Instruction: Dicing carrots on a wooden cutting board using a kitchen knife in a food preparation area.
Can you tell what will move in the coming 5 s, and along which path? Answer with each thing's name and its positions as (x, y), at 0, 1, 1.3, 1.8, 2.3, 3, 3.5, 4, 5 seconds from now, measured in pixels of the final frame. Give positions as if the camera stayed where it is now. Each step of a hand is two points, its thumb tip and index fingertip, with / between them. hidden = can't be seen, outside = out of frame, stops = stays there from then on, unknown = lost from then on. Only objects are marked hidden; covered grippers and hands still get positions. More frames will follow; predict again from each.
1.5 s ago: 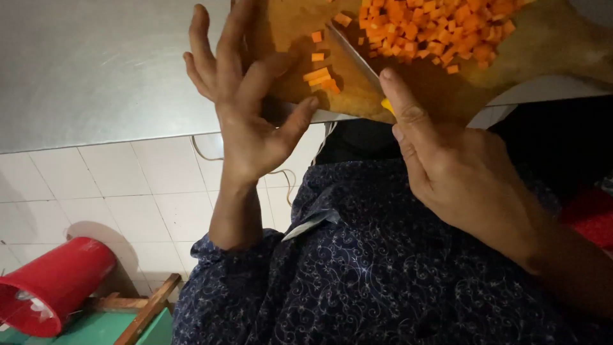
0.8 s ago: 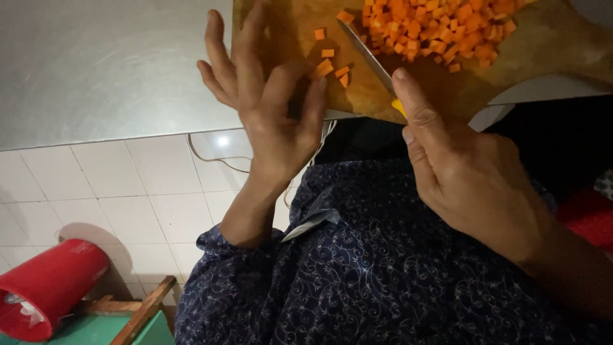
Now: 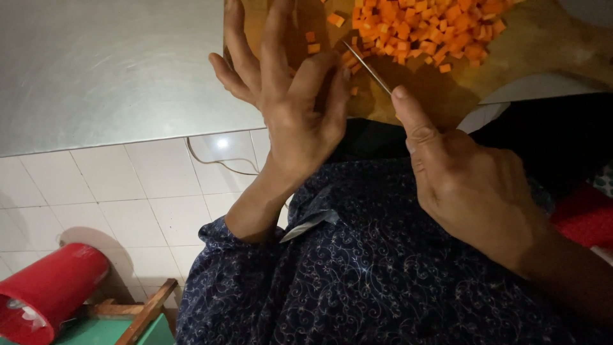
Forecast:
yellow-handled kitchen knife: (388, 91) (359, 68) (371, 83) (363, 77) (384, 70) (363, 91) (356, 95) (339, 92) (354, 77)
left hand: (339, 58)/(345, 62) (337, 58)/(341, 64) (341, 57)/(343, 62) (336, 64)/(341, 68) (343, 92)/(335, 78) (310, 56)/(306, 32) (306, 51)/(295, 80) (295, 55)/(296, 69) (297, 65)/(277, 73)
right hand: (411, 148)/(401, 93) (390, 127)/(372, 63) (387, 146)/(381, 86) (407, 150)/(379, 81) (400, 127)/(391, 53) (379, 144)/(373, 77) (375, 147)/(364, 87) (374, 150)/(351, 95) (377, 133)/(365, 74)

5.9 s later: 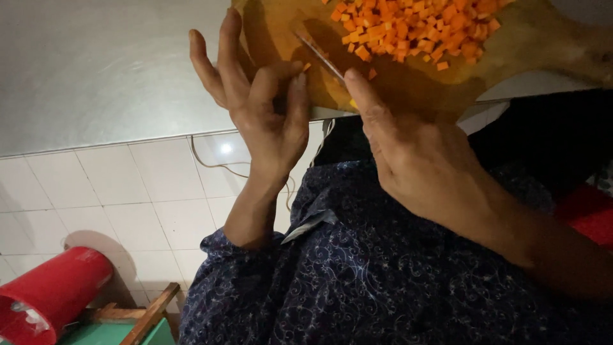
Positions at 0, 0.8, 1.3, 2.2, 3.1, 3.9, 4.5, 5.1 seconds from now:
yellow-handled kitchen knife: (341, 79) (416, 56) (422, 61) (344, 107) (371, 67) (348, 72) (330, 63) (324, 64)
carrot chunk: hidden hidden outside hidden (306, 47) (302, 42) (300, 47) (300, 51)
left hand: (294, 69)/(298, 73) outside (396, 36)/(399, 26) unknown
right hand: (366, 131)/(349, 75) (426, 104)/(428, 28) (439, 110)/(426, 45) (380, 153)/(355, 100) (397, 121)/(380, 66) (371, 129)/(359, 76) (376, 122)/(344, 67) (374, 126)/(340, 66)

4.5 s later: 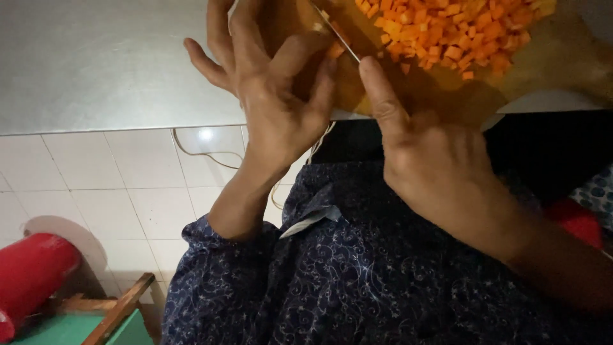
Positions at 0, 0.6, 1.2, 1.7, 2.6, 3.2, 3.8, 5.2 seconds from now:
yellow-handled kitchen knife: (356, 59) (350, 61) (347, 59) (357, 77) (430, 79) (418, 88) (415, 88) (379, 75)
carrot chunk: (331, 40) (330, 44) (325, 45) (315, 44) hidden hidden hidden hidden
left hand: (334, 57)/(330, 44) (337, 50)/(322, 50) (336, 51)/(317, 51) (328, 48)/(314, 48) (380, 26)/(303, 19) (336, 67)/(316, 42) (338, 46)/(336, 38) (325, 50)/(315, 67)
right hand: (398, 126)/(373, 66) (395, 131)/(369, 64) (398, 130)/(367, 61) (391, 138)/(371, 81) (439, 128)/(446, 61) (439, 124)/(428, 74) (429, 127)/(428, 68) (394, 135)/(388, 79)

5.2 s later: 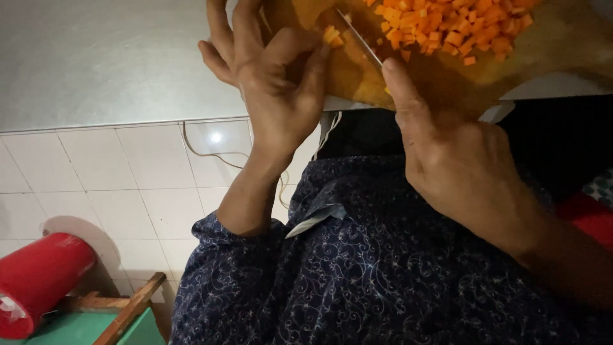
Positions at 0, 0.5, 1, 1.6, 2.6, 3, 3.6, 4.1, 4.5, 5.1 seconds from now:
yellow-handled kitchen knife: (379, 64) (343, 54) (372, 71) (345, 61) (344, 76) (379, 82) (506, 42) (537, 38) (545, 35) (519, 53)
wooden cutting board: (417, 46) (417, 46) (417, 46) (417, 46) (417, 46) (417, 46) (417, 46) (417, 46) (440, 8) (417, 17)
pile of diced carrots: (452, 25) (452, 25) (452, 25) (452, 25) (452, 25) (452, 25) (452, 25) (452, 25) (452, 25) (447, 12)
left hand: (326, 41)/(316, 58) (326, 43)/(321, 51) (324, 50)/(317, 28) (313, 42)/(314, 49) (315, 48)/(316, 51) (309, 36)/(299, 60) (255, 39)/(260, 32) (237, 65)/(261, 65) (367, 135)/(380, 140) (390, 123)/(392, 129)
right hand: (395, 124)/(388, 68) (389, 123)/(359, 58) (390, 130)/(381, 68) (394, 130)/(363, 66) (386, 138)/(359, 79) (394, 136)/(391, 74) (523, 92)/(538, 57) (548, 89)/(577, 49) (552, 86)/(582, 43) (523, 92)/(549, 63)

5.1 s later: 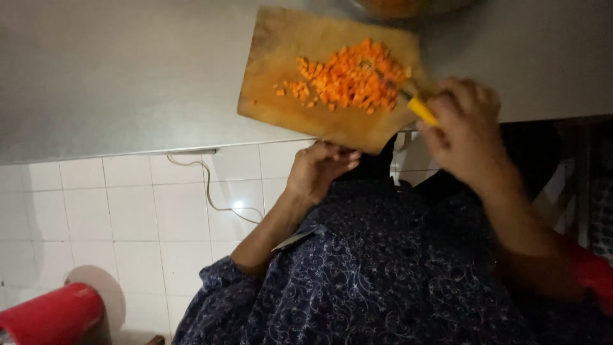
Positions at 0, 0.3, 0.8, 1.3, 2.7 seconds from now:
yellow-handled kitchen knife: (411, 101) (385, 127) (348, 132) (393, 12) outside
wooden cutting board: (337, 80) (316, 91) (260, 108) outside outside
pile of diced carrots: (351, 77) (328, 92) (273, 112) outside hidden
left hand: (337, 148)/(339, 153) (323, 152)/(329, 137) (264, 185)/(259, 169) (275, 43)/(277, 2) outside
right hand: (422, 125)/(430, 105) (393, 145)/(400, 130) (371, 153)/(366, 139) (436, 37)/(439, 20) outside

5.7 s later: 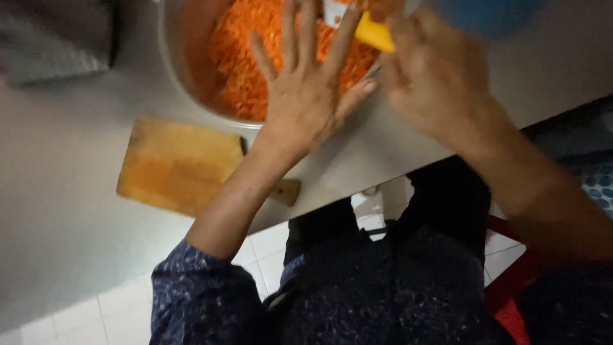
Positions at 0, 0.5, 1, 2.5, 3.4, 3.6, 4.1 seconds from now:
yellow-handled kitchen knife: (358, 25) hidden hidden (498, 149) (312, 180) (350, 167) (367, 188)
wooden cutting board: (187, 169) (187, 169) (187, 169) (187, 169) (219, 173) (243, 175) (250, 185)
whole peeled carrot: hidden hidden hidden (364, 191) (171, 203) (217, 194) (265, 187)
left hand: (381, 84)/(354, 11) (327, 50)/(302, 29) (311, 65)/(307, 43) (247, 198)/(249, 163) (178, 265)/(167, 250) (202, 253)/(185, 226) (249, 225)/(226, 192)

